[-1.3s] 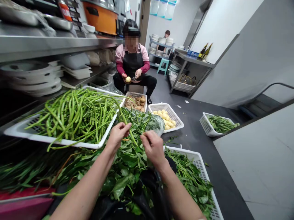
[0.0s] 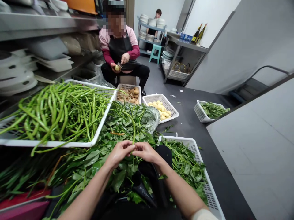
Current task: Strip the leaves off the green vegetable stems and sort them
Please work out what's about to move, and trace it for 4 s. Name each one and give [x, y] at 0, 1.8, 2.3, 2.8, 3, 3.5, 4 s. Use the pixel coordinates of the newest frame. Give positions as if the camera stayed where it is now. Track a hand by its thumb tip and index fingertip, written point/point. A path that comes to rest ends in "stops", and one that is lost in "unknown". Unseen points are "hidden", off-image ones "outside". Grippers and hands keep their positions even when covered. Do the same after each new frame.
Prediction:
leafy green vegetable stem: hidden hidden [142, 105] [128, 125] [129, 129] [124, 124] [120, 127]

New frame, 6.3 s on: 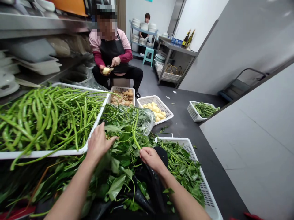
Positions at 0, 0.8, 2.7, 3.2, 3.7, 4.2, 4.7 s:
leafy green vegetable stem: [135, 134] [124, 151] hidden hidden hidden hidden hidden
leafy green vegetable stem: hidden hidden hidden [130, 124] [127, 123] [121, 115] [115, 117]
left hand: [118, 136]/[111, 134] [114, 127]/[113, 131] [102, 150]/[101, 154] [94, 153]/[100, 149] [106, 127]/[110, 126] [128, 117]/[126, 119] [123, 120]/[118, 125]
right hand: [138, 150]/[141, 159] [134, 171]/[137, 181] [87, 121]/[91, 123] [129, 129]/[130, 131] [127, 123]/[128, 129] [155, 132]/[153, 135] [136, 151]/[139, 157]

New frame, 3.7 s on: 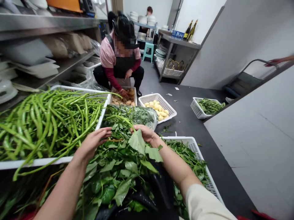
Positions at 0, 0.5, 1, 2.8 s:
leafy green vegetable stem: [131, 127] [124, 120] [117, 123] [137, 135]
left hand: [109, 133]/[113, 131] [132, 122]/[129, 124] [127, 125]/[121, 131] [140, 152]/[136, 158]
right hand: [131, 127]/[132, 133] [160, 136]/[159, 139] [141, 159]/[145, 164] [141, 145]/[141, 151]

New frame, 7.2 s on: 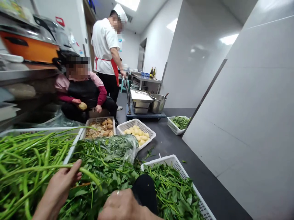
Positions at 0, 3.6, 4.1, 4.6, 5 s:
leafy green vegetable stem: hidden hidden hidden [99, 159] [97, 150]

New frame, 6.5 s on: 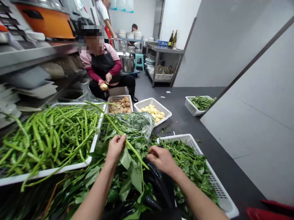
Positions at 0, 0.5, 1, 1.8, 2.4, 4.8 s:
leafy green vegetable stem: [123, 137] [129, 147] [136, 146] [126, 152] [120, 159] hidden
left hand: [127, 134]/[122, 142] [105, 132]/[106, 138] [126, 140]/[126, 149] [131, 144]/[130, 146] [124, 149]/[124, 152] [71, 119]/[61, 115]
right hand: [149, 155]/[149, 156] [148, 163]/[153, 168] [145, 158]/[147, 165] [130, 170]/[133, 174] [124, 191]/[128, 196] [122, 103]/[126, 104]

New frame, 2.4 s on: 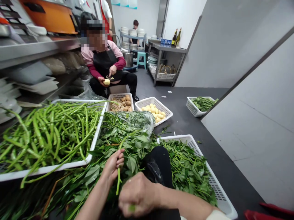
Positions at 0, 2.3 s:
left hand: [124, 148]/[124, 151] [71, 116]/[61, 113]
right hand: [124, 191]/[128, 197] [123, 101]/[127, 102]

